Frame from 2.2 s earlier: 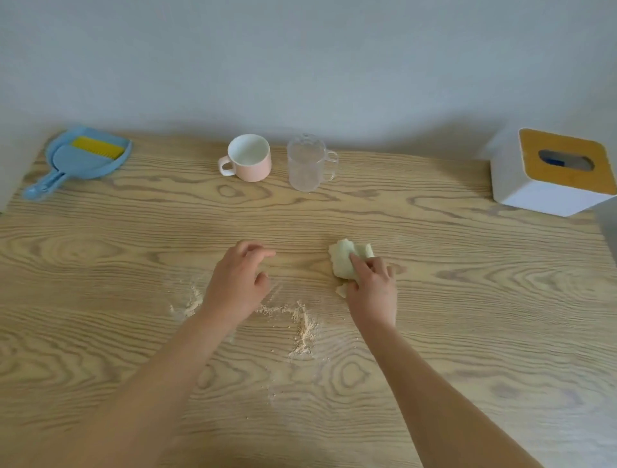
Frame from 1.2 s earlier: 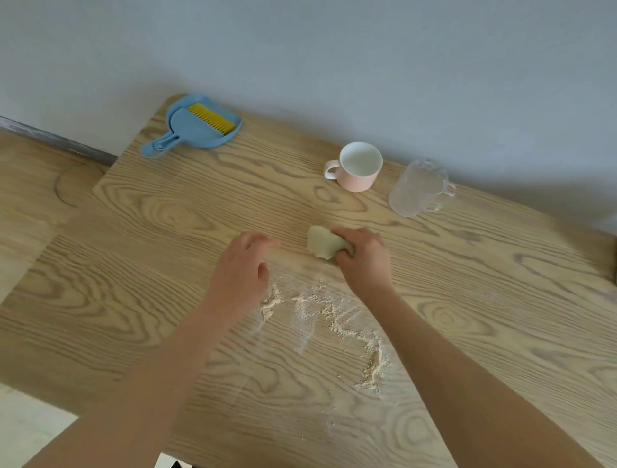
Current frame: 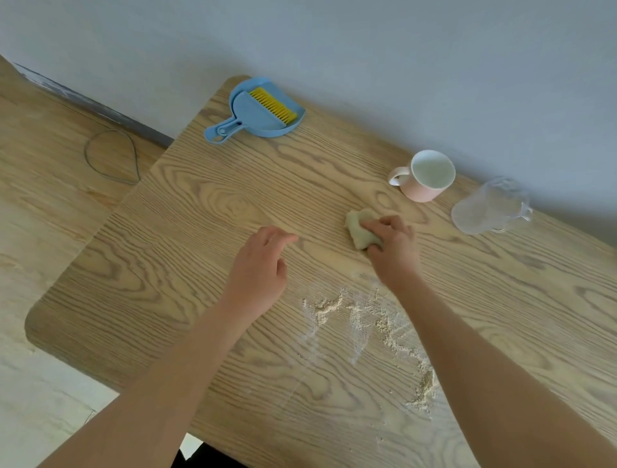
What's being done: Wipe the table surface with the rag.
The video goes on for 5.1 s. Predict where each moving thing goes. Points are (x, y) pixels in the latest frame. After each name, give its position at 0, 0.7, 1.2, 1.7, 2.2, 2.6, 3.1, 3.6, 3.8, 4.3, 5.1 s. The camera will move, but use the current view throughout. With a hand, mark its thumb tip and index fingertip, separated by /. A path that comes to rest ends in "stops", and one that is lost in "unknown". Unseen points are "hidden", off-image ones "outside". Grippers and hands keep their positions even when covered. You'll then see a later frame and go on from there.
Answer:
pale green rag: (362, 230) (415, 267) (480, 310) (549, 449) (509, 386) (442, 354) (501, 431) (460, 383) (487, 392) (432, 332) (476, 363)
left hand: (276, 255)/(295, 233) (325, 272)/(348, 249) (364, 299)/(389, 278) (403, 342)/(433, 326) (382, 326)/(407, 314) (369, 315)/(395, 303) (371, 317)/(400, 306) (363, 320)/(391, 309) (351, 314)/(379, 304) (350, 304)/(374, 289) (365, 304)/(389, 291)
right hand: (376, 244)/(364, 218) (421, 289)/(413, 262) (491, 328)/(488, 296) outside/(555, 446) (522, 402)/(532, 380) (445, 369)/(454, 341) (510, 449)/(530, 430) (471, 396)/(486, 378) (494, 405)/(510, 387) (446, 340)/(457, 319) (489, 379)/(489, 351)

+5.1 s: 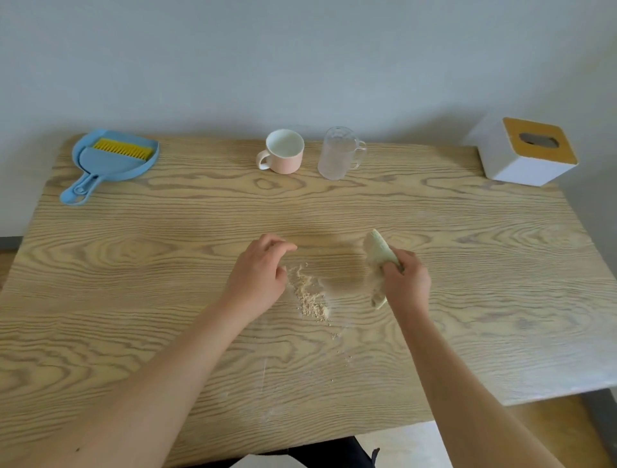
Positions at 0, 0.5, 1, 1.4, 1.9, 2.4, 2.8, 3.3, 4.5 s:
pale green rag: (379, 261) (421, 291) (420, 293) (351, 331) (395, 304) (341, 374) (290, 379) (269, 336) (249, 318)
left hand: (281, 263)/(294, 243) (296, 287)/(311, 267) (290, 294)/(304, 273) (310, 326)/(318, 300) (294, 361)/(300, 331) (290, 364)/(292, 333) (212, 390)/(218, 358) (179, 400)/(189, 367) (143, 300)/(157, 273)
right hand: (391, 265)/(383, 248) (416, 313)/(429, 288) (435, 313)/(438, 286) (367, 340)/(367, 320) (413, 313)/(411, 296) (368, 383)/(346, 385) (315, 384)/(291, 382) (279, 340)/(259, 328) (248, 317)/(233, 293)

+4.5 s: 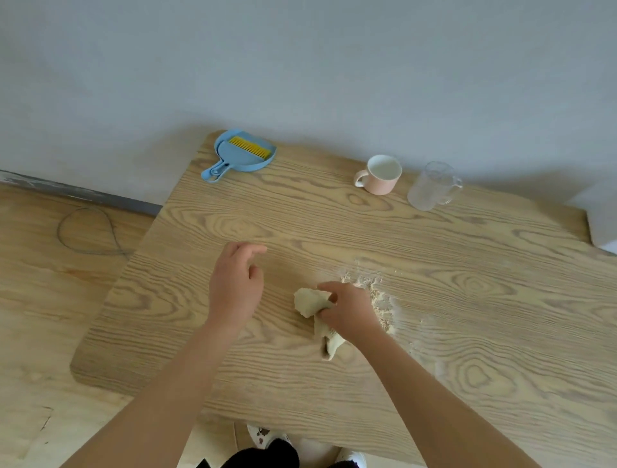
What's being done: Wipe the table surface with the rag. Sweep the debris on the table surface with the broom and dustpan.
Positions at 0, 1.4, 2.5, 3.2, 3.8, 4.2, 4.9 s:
pale green rag: (318, 313) (438, 239) (480, 236) (462, 242) stops
blue dustpan: (244, 152) (244, 152) (244, 152) (244, 152) (244, 152) (266, 152) (366, 210)
small blue hand broom with yellow bristles: (242, 153) (242, 153) (242, 153) (242, 153) (244, 153) (265, 154) (364, 208)
left hand: (251, 266)/(266, 248) (387, 226)/(405, 212) (398, 237)/(407, 217) (246, 189)/(246, 162) (232, 179)/(221, 160) (244, 179)/(237, 160) (320, 235)/(323, 215)
right hand: (324, 309)/(315, 285) (481, 208)/(487, 215) (462, 230)/(452, 228) (290, 181)/(280, 184) (287, 176)/(279, 180) (292, 175)/(283, 174) (359, 241)/(346, 231)

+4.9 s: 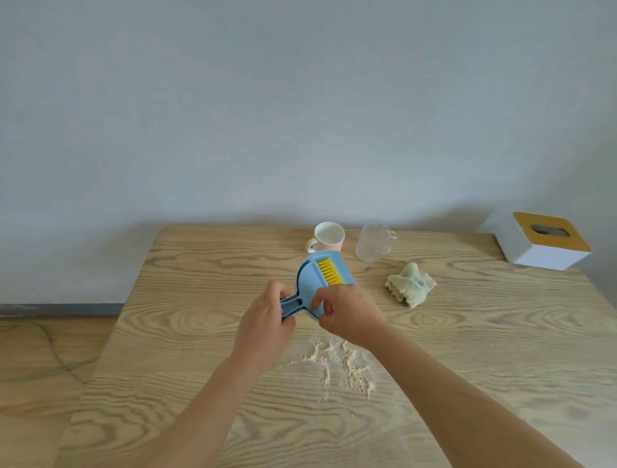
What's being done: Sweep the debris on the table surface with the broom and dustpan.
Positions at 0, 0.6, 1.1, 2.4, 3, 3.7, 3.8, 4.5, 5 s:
blue dustpan: (323, 282) (373, 300) (382, 312) (355, 315) (343, 337) (342, 343) (332, 338) (305, 313) (256, 304)
small blue hand broom with yellow bristles: (321, 280) (380, 307) (431, 308) (401, 360) (419, 405) (412, 447) (399, 418) (386, 378) (293, 360)
left hand: (287, 316)/(286, 297) (343, 342)/(339, 313) (350, 341)/(350, 312) (334, 353)/(327, 333) (307, 368)/(308, 346) (299, 366)/(303, 344) (290, 362)/(295, 340) (273, 348)/(272, 329) (229, 346)/(223, 326)
right hand: (323, 314)/(310, 306) (354, 341)/(356, 334) (455, 318)/(460, 318) (412, 358)/(426, 372) (424, 394)/(420, 399) (421, 435)/(417, 427) (409, 411)/(409, 400) (395, 380)/(390, 363) (306, 360)/(309, 362)

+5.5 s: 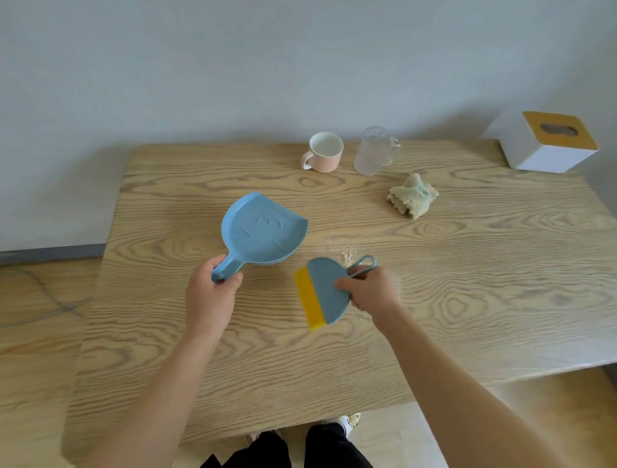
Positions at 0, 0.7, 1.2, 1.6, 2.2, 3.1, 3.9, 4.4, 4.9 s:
blue dustpan: (262, 230) (272, 231) (255, 235) (246, 250) (292, 244) (280, 247) (296, 239) (280, 233) (276, 230)
small blue hand broom with yellow bristles: (324, 290) (334, 347) (309, 335) (316, 326) (375, 303) (365, 267) (382, 234) (359, 262) (337, 263)
left hand: (239, 272)/(231, 254) (251, 276)/(243, 259) (240, 284)/(228, 269) (232, 302)/(225, 288) (276, 290)/(265, 274) (265, 277)/(254, 277) (276, 265)/(264, 261) (257, 259)/(245, 252) (249, 253)/(239, 246)
right hand: (341, 285)/(343, 284) (348, 336)/(353, 333) (322, 322)/(325, 319) (330, 313)/(332, 309) (383, 292)/(382, 289) (383, 263)/(371, 262) (401, 237)/(387, 232) (378, 261)/(366, 261) (354, 268)/(349, 275)

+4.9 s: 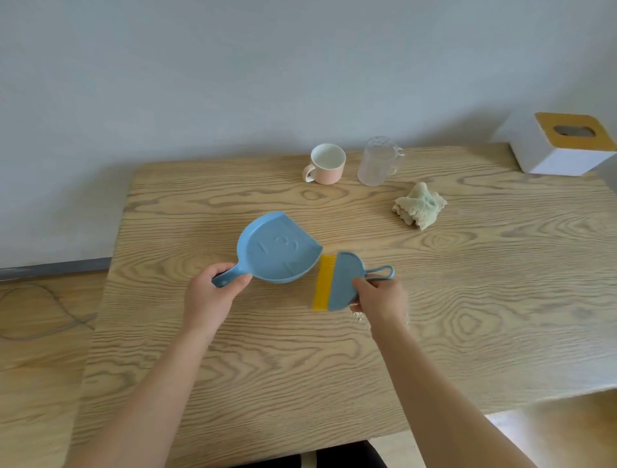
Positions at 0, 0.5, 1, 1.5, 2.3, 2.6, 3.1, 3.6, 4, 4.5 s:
blue dustpan: (277, 248) (294, 248) (305, 278) (322, 287) (328, 285) (325, 277) (299, 262) (304, 264) (318, 260) (319, 257)
small blue hand broom with yellow bristles: (340, 281) (349, 312) (413, 253) (380, 280) (356, 286) (397, 270) (373, 285) (391, 260) (393, 274) (390, 291)
left hand: (249, 273)/(239, 266) (264, 270)/(255, 261) (272, 292)/(268, 279) (289, 284)/(292, 270) (297, 280)/(296, 264) (288, 284)/(287, 271) (264, 276)/(260, 266) (268, 280)/(264, 269) (284, 276)/(281, 266) (286, 276)/(280, 263)
right hand: (358, 285)/(353, 293) (371, 308)/(371, 311) (431, 257)/(428, 267) (403, 289)/(400, 302) (371, 283)/(376, 296) (413, 272)/(415, 284) (390, 297)/(376, 286) (406, 269)/(394, 256) (412, 281)/(395, 270) (412, 309)/(388, 293)

